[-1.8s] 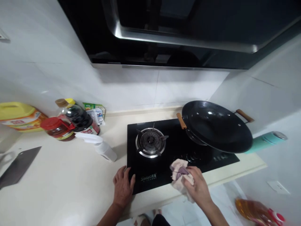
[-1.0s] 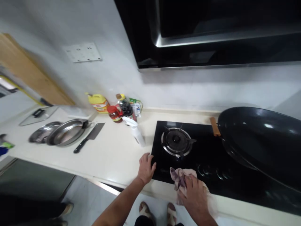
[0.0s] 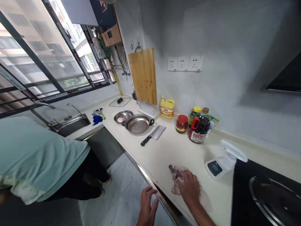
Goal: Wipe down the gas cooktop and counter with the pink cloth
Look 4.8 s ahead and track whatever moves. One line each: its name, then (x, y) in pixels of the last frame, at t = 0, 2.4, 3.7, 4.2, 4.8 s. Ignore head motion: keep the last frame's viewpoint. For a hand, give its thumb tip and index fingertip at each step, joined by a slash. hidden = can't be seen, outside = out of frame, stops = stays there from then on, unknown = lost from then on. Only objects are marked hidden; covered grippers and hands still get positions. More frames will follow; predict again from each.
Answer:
pink cloth: (183, 181) (135, 154) (144, 133) (159, 120) (162, 116)
left hand: (154, 199)/(156, 194) (130, 150)/(136, 148) (139, 131)/(148, 133) (156, 112)/(163, 113) (159, 109)/(164, 110)
right hand: (180, 178)/(181, 172) (135, 162)/(139, 152) (165, 106)/(164, 106) (169, 110)/(167, 109) (171, 113)/(167, 109)

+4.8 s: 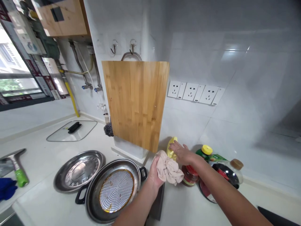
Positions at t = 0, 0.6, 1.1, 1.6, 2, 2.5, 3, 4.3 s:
pink cloth: (168, 169) (169, 169) (166, 171) (166, 179) (168, 203) outside outside outside
left hand: (160, 155)/(167, 154) (160, 157)/(168, 155) (157, 160)/(164, 156) (160, 169)/(167, 165) (167, 179)/(176, 180) (143, 225)/(154, 223) outside outside
right hand: (179, 160)/(169, 150) (179, 157)/(169, 143) (179, 167)/(171, 169) (174, 165)/(169, 166) (167, 187)/(163, 186) unknown

